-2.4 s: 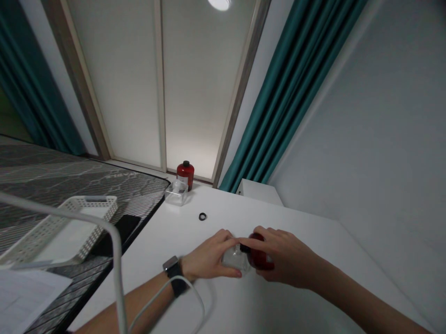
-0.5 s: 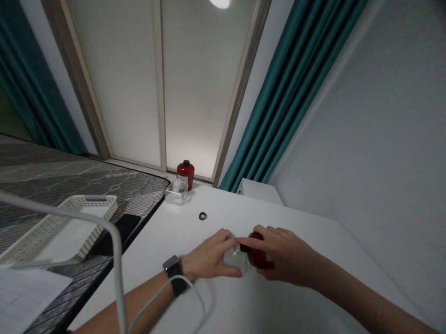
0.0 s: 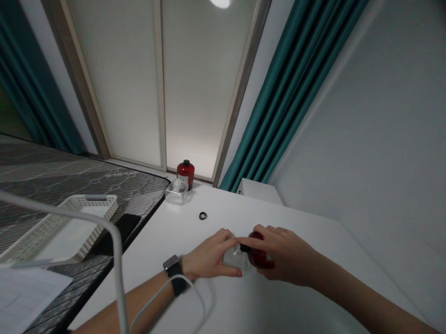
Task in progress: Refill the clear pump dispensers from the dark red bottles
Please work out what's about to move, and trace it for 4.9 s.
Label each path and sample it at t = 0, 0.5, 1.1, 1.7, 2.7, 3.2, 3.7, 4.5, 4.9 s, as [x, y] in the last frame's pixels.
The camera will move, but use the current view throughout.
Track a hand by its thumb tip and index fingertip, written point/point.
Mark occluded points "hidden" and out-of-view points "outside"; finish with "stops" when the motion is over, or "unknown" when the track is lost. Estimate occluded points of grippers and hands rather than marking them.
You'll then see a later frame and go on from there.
left hand: [241, 280]/[245, 247] [241, 280]/[245, 247] [241, 281]/[244, 247] [241, 281]/[244, 248] [240, 281]/[244, 248] [240, 281]/[246, 244] [240, 281]/[244, 232] stops

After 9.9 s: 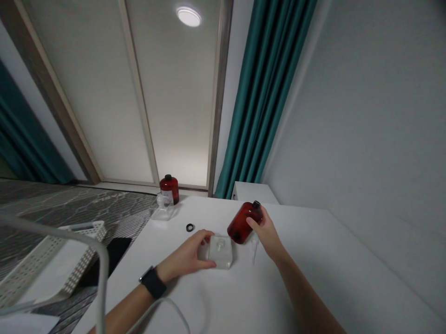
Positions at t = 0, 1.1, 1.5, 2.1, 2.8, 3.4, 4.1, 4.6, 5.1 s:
dark red bottle: [244, 223] [238, 217] stops
black bottle cap: [190, 227] [190, 227] [194, 227] [234, 233] [248, 196] [239, 204] stops
left hand: [213, 265]/[216, 239] [190, 233]/[190, 220] [196, 230]/[197, 225] [228, 238]/[232, 230] [240, 215]/[238, 192] [234, 218]/[234, 209] [239, 219]/[239, 202] stops
right hand: [248, 217]/[252, 202] [260, 223]/[257, 217] [259, 224]/[256, 216] [239, 234]/[234, 230] [248, 199]/[246, 196] [243, 207]/[237, 205] [245, 202]/[242, 205] [246, 201]/[238, 199] [244, 205]/[238, 202]

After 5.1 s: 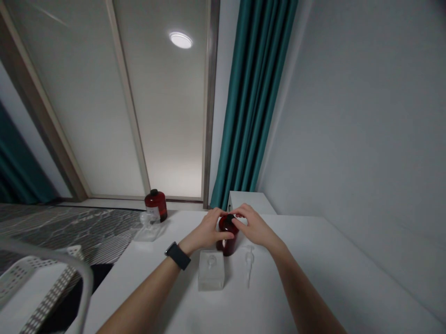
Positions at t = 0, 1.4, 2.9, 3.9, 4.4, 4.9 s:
dark red bottle: [227, 235] [227, 227] [227, 226] [220, 229] [202, 224] [197, 215]
black bottle cap: [231, 216] [222, 216] hidden [222, 213] [203, 208] [198, 199]
left hand: [231, 236]/[229, 218] [227, 227]/[221, 224] [229, 229]/[227, 221] [195, 258]/[200, 251] [206, 290]/[209, 252] [205, 289]/[210, 252]
right hand: [235, 220]/[229, 216] [227, 242]/[221, 204] [227, 240]/[219, 204] [221, 230]/[223, 210] [205, 225]/[205, 205] [198, 216]/[202, 197]

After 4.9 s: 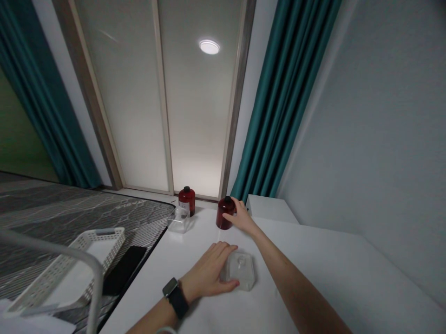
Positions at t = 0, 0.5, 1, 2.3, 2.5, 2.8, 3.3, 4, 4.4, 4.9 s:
clear square dispenser bottle: [240, 270] [241, 269] [240, 268] [243, 269] [243, 270] [246, 273] [246, 275] stops
white pump head with tube: [278, 270] [278, 270] [278, 270] [272, 243] [274, 242] [260, 251] [250, 258] stops
left hand: [234, 285]/[239, 251] [232, 279]/[240, 251] [232, 276]/[240, 250] [236, 279]/[244, 252] [237, 280]/[244, 252] [240, 285]/[247, 255] [242, 285]/[247, 255] [242, 284]/[248, 263] stops
right hand: [224, 215]/[228, 197] [258, 236]/[255, 228] [272, 256]/[271, 244] [276, 242]/[277, 236] [275, 245]/[282, 237] [261, 258]/[267, 244] [252, 267]/[250, 251] [252, 270]/[253, 242] stops

